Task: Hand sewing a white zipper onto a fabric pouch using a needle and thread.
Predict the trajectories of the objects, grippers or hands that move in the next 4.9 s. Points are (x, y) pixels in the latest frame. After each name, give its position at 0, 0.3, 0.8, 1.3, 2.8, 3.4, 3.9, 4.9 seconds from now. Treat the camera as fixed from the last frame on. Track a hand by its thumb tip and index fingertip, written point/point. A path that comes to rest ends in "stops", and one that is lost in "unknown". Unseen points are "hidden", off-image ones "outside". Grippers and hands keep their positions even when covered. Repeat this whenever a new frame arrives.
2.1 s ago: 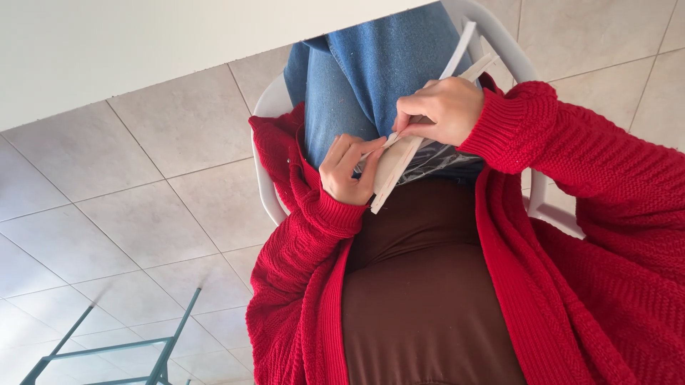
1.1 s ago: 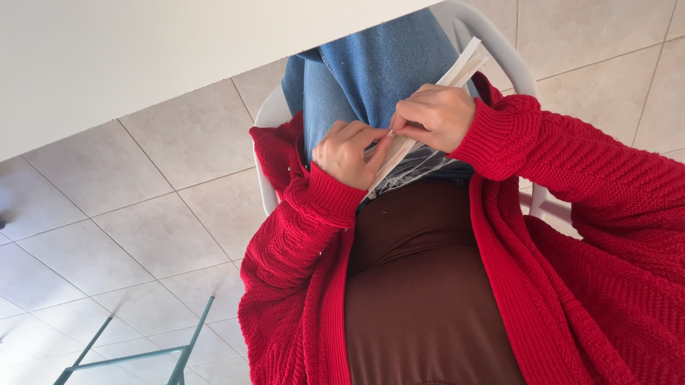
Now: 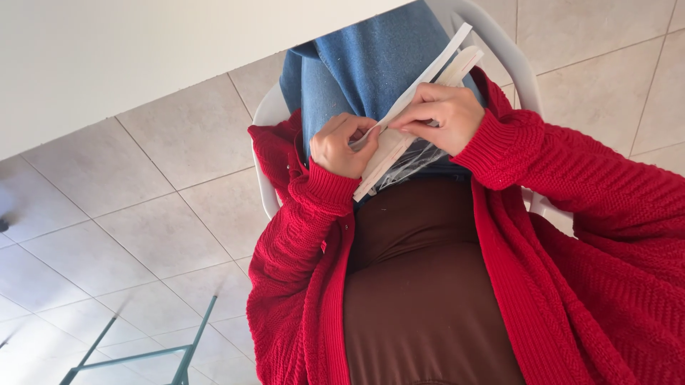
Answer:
clear zipper pouch with white trim: (411, 144) (410, 149) (409, 150) (412, 151) (433, 130) (423, 129) (420, 132) (420, 136)
sewing needle with thread: (390, 126) (397, 131) (397, 132) (390, 131) (436, 17) (413, 28) (388, 94) (396, 105)
left hand: (376, 128)/(374, 127) (376, 129)/(375, 128) (375, 129)/(374, 130) (383, 133)/(382, 134) (378, 138)/(384, 134) (390, 105)/(387, 107) (387, 114)/(386, 118) (389, 121)/(390, 124)
right hand: (397, 125)/(397, 126) (398, 134)/(403, 133) (401, 134)/(405, 134) (393, 135)/(399, 136) outside outside (397, 79)/(394, 85) (401, 84)/(399, 103)

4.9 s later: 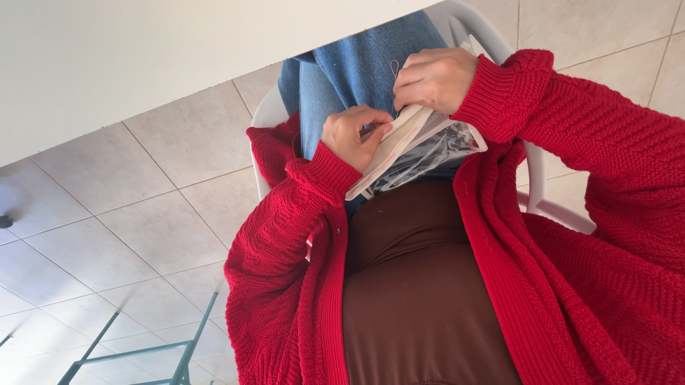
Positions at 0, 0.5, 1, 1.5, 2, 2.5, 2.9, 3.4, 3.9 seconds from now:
clear zipper pouch with white trim: (420, 139) (420, 139) (421, 139) (419, 129) (420, 128) (389, 131) (380, 137) (382, 137) (385, 135)
sewing needle with thread: (396, 107) (395, 117) (385, 103) (414, 185) (447, 204) (388, 119) (382, 119) (389, 115) (392, 99)
left hand: (388, 124)/(390, 126) (392, 125)/(393, 127) (390, 122)/(390, 125) (389, 118)/(386, 104) (403, 97)/(403, 98) (377, 111)/(379, 97) (373, 100)/(372, 93) (375, 103)/(376, 97) (373, 107)/(373, 100)
right hand: (401, 86)/(399, 105) (397, 109)/(397, 115) (399, 98)/(388, 102) (436, 178)/(433, 180) (455, 190)/(452, 189) (399, 132)/(404, 130) (397, 136)/(392, 129) (394, 128)/(396, 126) (396, 97)/(398, 101)

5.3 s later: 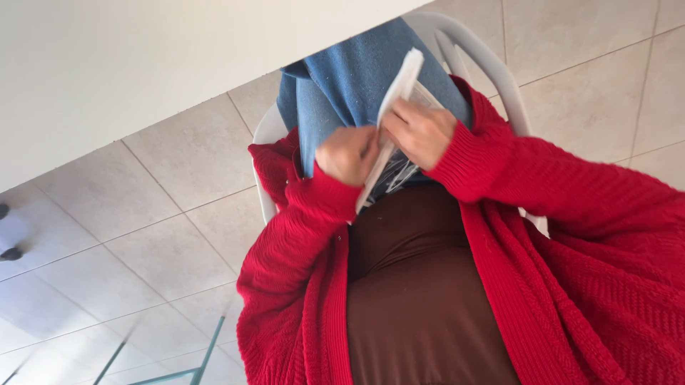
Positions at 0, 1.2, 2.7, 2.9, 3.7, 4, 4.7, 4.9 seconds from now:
clear zipper pouch with white trim: (394, 144) (408, 150) (386, 153) (386, 155) (375, 163) stops
left hand: (376, 132)/(374, 130) (386, 152)/(396, 148) (419, 168)/(408, 160) (424, 166)/(414, 163) (414, 175)/(412, 179) (413, 173)/(411, 177) (412, 169)/(409, 167) (414, 170)/(411, 170)
right hand: (384, 126)/(394, 124) (480, 26)/(476, 34) (441, 153)/(446, 140) (438, 154)/(446, 148) (430, 162)/(437, 157) stops

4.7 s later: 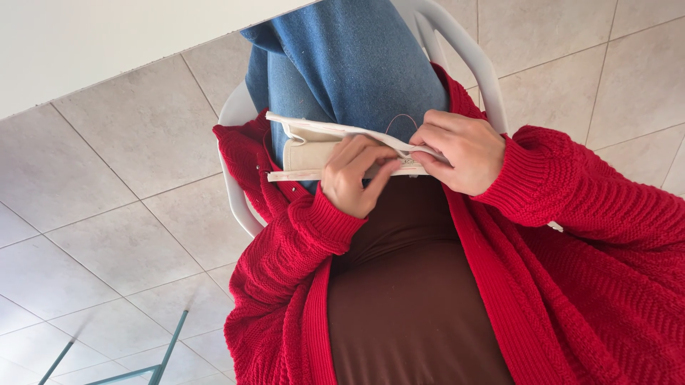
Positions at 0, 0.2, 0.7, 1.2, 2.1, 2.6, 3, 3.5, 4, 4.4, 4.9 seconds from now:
clear zipper pouch with white trim: (359, 150) (357, 150) (355, 146) (367, 145) (360, 128) (363, 131) (364, 128) (366, 134) (359, 128) (339, 129) (338, 131)
left hand: (399, 158)/(396, 156) (401, 160)/(398, 159) (393, 156)/(390, 159) (358, 146)/(355, 152) (419, 136)/(418, 132) (392, 142)/(393, 138) (407, 137)/(402, 136) (391, 124)/(391, 130) (387, 120)/(384, 123) (381, 116)/(380, 121) (381, 117)/(380, 123)
right hand: (415, 152)/(423, 149) (415, 153)/(422, 149) (417, 165)/(427, 149) (419, 155)/(430, 137) (419, 127)/(423, 127) (421, 122)/(424, 121) (418, 125)/(422, 123) (456, 76)/(454, 61) outside (410, 119)/(425, 119) (414, 114)/(424, 126)

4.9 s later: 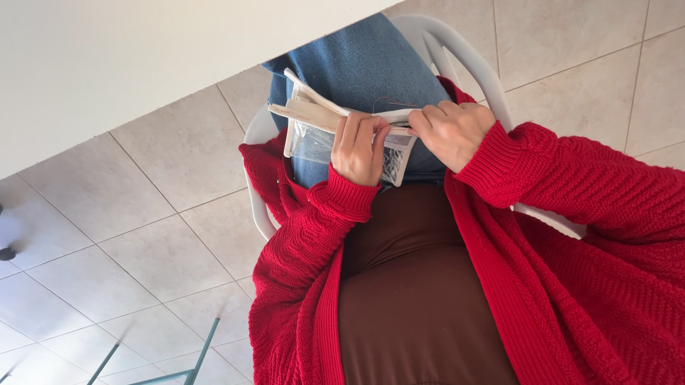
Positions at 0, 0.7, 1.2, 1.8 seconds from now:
clear zipper pouch with white trim: (345, 135) (383, 206) (153, 58) outside
black thread snips: (402, 125) outside outside outside
left hand: (386, 122)/(386, 127) (347, 174)/(356, 182) (75, 16)/outside (356, 169)/(179, 71)
right hand: (418, 118)/(429, 129) outside (502, 30)/outside (309, 114)/outside

